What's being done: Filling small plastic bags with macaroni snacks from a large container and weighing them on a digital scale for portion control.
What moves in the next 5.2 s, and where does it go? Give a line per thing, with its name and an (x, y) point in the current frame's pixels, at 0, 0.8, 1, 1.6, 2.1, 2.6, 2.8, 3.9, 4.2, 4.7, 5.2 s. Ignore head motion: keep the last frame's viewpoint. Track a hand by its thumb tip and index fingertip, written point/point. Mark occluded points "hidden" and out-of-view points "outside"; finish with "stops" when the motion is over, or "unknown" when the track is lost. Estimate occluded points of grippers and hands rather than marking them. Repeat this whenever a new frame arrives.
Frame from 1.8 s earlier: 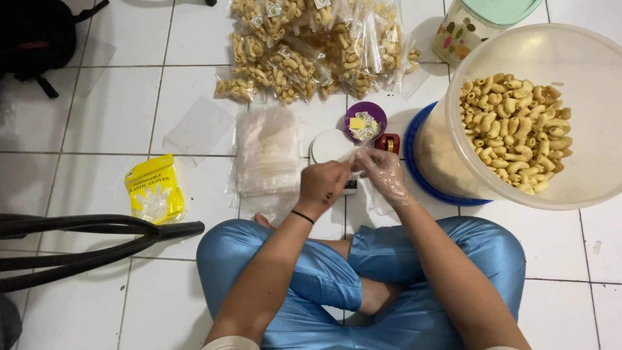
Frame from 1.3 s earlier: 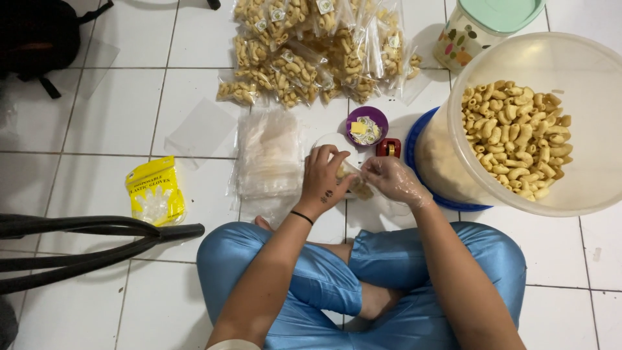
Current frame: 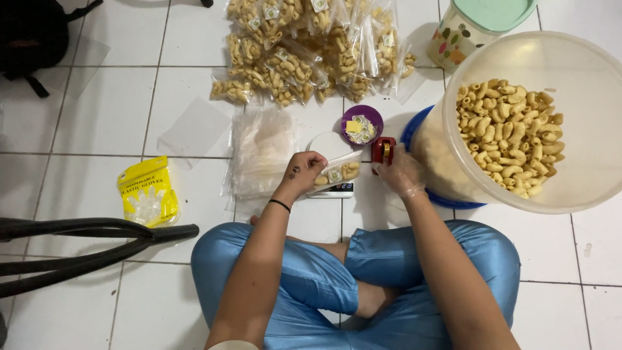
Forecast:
small clear bag of macaroni snacks: (337, 172) (338, 186) (337, 187) (349, 186) (379, 191) (382, 208) (381, 208) (381, 208) (381, 208) (382, 211) (371, 191)
left hand: (324, 165)/(326, 166) (330, 175)/(334, 176) (330, 175)/(334, 177) (334, 175)/(336, 174) (349, 162)/(349, 160) (370, 159)/(369, 161) (369, 156)/(371, 159) (369, 165)/(373, 165) (368, 163)/(372, 163) (362, 163)/(366, 165) (363, 153)/(367, 145)
right hand: (374, 166)/(393, 153) (347, 170)/(349, 153) (350, 179)/(344, 171) (360, 172)/(358, 167) (385, 183)/(389, 184) (383, 196)/(384, 195) (384, 197)/(383, 196) (384, 195)/(385, 196) (385, 196)/(383, 196) (385, 197)/(384, 198) (384, 183)/(385, 184)

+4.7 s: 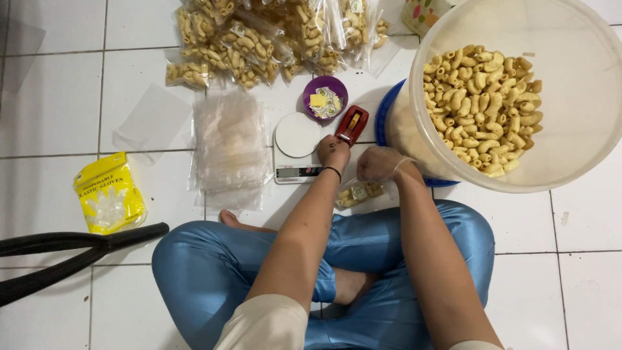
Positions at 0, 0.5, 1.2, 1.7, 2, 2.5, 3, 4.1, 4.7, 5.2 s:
small clear bag of macaroni snacks: (359, 192) (343, 174) (323, 164) (325, 166) (325, 168) (327, 171) (325, 170) (321, 175) stops
left hand: (338, 143)/(341, 144) (331, 135)/(335, 126) (315, 156)/(310, 132) (311, 155)/(306, 137) (314, 153)/(303, 138) (318, 158)/(312, 152) (317, 155)/(308, 140) (316, 165)/(316, 158) (313, 156)/(315, 155) (318, 163)/(319, 159)
right hand: (360, 178)/(360, 178) (356, 165)/(358, 166) (328, 156)/(327, 152) (325, 160)/(323, 152) (327, 160)/(323, 154) (330, 161)/(330, 157) (332, 161)/(330, 157) (331, 169)/(329, 167) stops

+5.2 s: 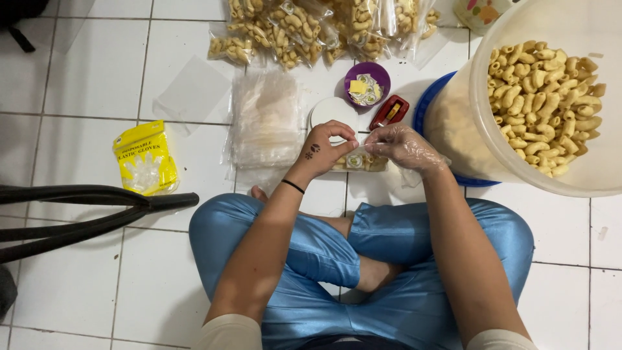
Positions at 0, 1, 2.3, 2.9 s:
left hand: (355, 146)/(356, 143) (357, 145)/(355, 140) (347, 154)/(348, 155) (339, 147)/(342, 147)
right hand: (369, 153)/(365, 152) (367, 152)/(365, 150) (370, 157)/(370, 153) (381, 148)/(379, 149)

